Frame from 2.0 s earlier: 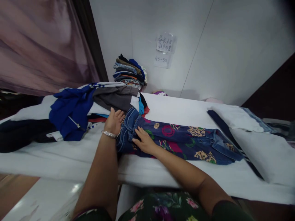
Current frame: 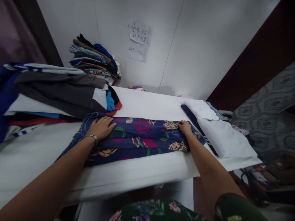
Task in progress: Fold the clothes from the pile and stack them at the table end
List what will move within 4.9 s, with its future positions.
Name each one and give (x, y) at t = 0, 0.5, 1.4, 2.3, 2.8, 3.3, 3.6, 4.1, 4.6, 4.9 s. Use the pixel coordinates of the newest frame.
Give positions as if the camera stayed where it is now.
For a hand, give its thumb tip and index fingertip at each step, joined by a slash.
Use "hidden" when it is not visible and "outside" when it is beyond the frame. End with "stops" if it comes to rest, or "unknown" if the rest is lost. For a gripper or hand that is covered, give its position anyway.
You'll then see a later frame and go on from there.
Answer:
left hand: (115, 124)/(113, 119) (116, 124)/(114, 120) (116, 123)/(114, 120) (116, 123)/(114, 120) (116, 123)/(114, 120) (116, 123)/(114, 120) (116, 123)/(114, 120) (119, 127)/(121, 122) (127, 137)/(127, 134) (126, 135)/(126, 131)
right hand: (178, 123)/(178, 123) (161, 138)/(160, 130) (161, 138)/(161, 129) (163, 137)/(163, 129) (165, 137)/(166, 127) (173, 142)/(174, 135) (173, 143)/(174, 137) (172, 144)/(171, 137) (172, 142)/(170, 138) (171, 139)/(168, 135)

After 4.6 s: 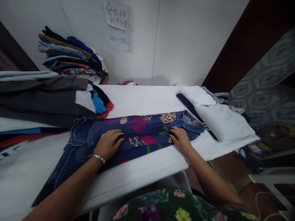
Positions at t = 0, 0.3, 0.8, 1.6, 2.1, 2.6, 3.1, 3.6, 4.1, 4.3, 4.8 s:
left hand: (123, 138)/(124, 135) (122, 136)/(121, 132) (116, 135)/(117, 135) (149, 140)/(153, 139) (155, 133)/(157, 133) (154, 134)/(157, 136) (156, 130)/(157, 130) (125, 118)/(126, 119) (125, 119)/(122, 121) (124, 118)/(118, 122) (121, 120)/(117, 123)
right hand: (171, 135)/(169, 130) (169, 133)/(167, 129) (171, 121)/(168, 118) (180, 115)/(178, 110) (177, 115)/(177, 111) (177, 115)/(176, 112) (172, 110)/(169, 108) (161, 119)/(161, 115) stops

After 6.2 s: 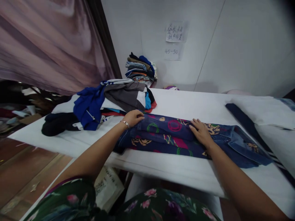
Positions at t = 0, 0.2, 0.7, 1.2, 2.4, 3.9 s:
left hand: (144, 118)/(144, 117) (145, 130)/(147, 126) (142, 130)/(145, 128) (145, 132)/(145, 133) (150, 127)/(150, 124) (135, 118)/(129, 121)
right hand: (190, 126)/(188, 121) (184, 135)/(182, 127) (183, 138)/(181, 128) (182, 146)/(179, 136) (186, 131)/(185, 122) (172, 136)/(172, 127)

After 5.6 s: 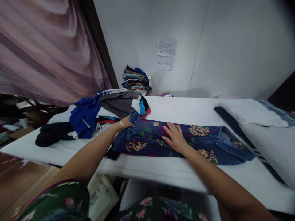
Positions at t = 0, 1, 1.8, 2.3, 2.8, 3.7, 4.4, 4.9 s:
blue denim jacket with colorful print: (171, 140) (177, 139) (183, 138) (190, 135) (199, 139) (199, 140) (199, 140) (198, 142)
left hand: (134, 127)/(134, 120) (156, 117)/(158, 104) (161, 121)/(161, 116) (177, 124)/(175, 119) (194, 140)/(191, 129) (191, 126)/(189, 123) (180, 119)/(178, 121) (198, 135)/(194, 126)
right hand: (163, 138)/(163, 128) (158, 118)/(154, 115) (179, 123)/(172, 122) (198, 128)/(195, 125) (219, 133)/(215, 128) (213, 132)/(216, 122) (211, 138)/(215, 131) (207, 126)/(209, 121)

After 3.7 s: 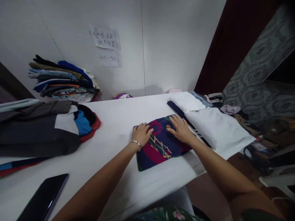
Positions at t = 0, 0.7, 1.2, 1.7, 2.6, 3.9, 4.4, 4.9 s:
blue denim jacket with colorful print: (161, 141) (162, 140) (161, 142) (160, 140) (160, 140) (157, 137) (181, 119) (219, 118)
left hand: (151, 130)/(150, 127) (141, 125)/(139, 127) (160, 137)/(154, 128) (160, 136)/(155, 128) (139, 136)/(133, 134) unknown
right hand: (170, 129)/(170, 119) (170, 134)/(172, 126) (164, 124)/(166, 118) (173, 126)/(174, 120) (194, 151)/(191, 151) (172, 134)/(167, 132) (204, 114)/(199, 112) (238, 124)/(234, 123)

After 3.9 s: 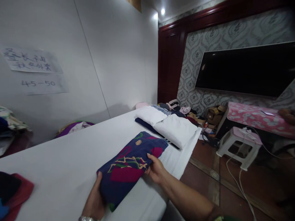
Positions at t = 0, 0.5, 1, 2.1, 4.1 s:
blue denim jacket with colorful print: (131, 166) (149, 138) (179, 123) hidden hidden
right hand: (146, 154)/(141, 155) (164, 128)/(161, 127) (190, 124)/(188, 124) unknown

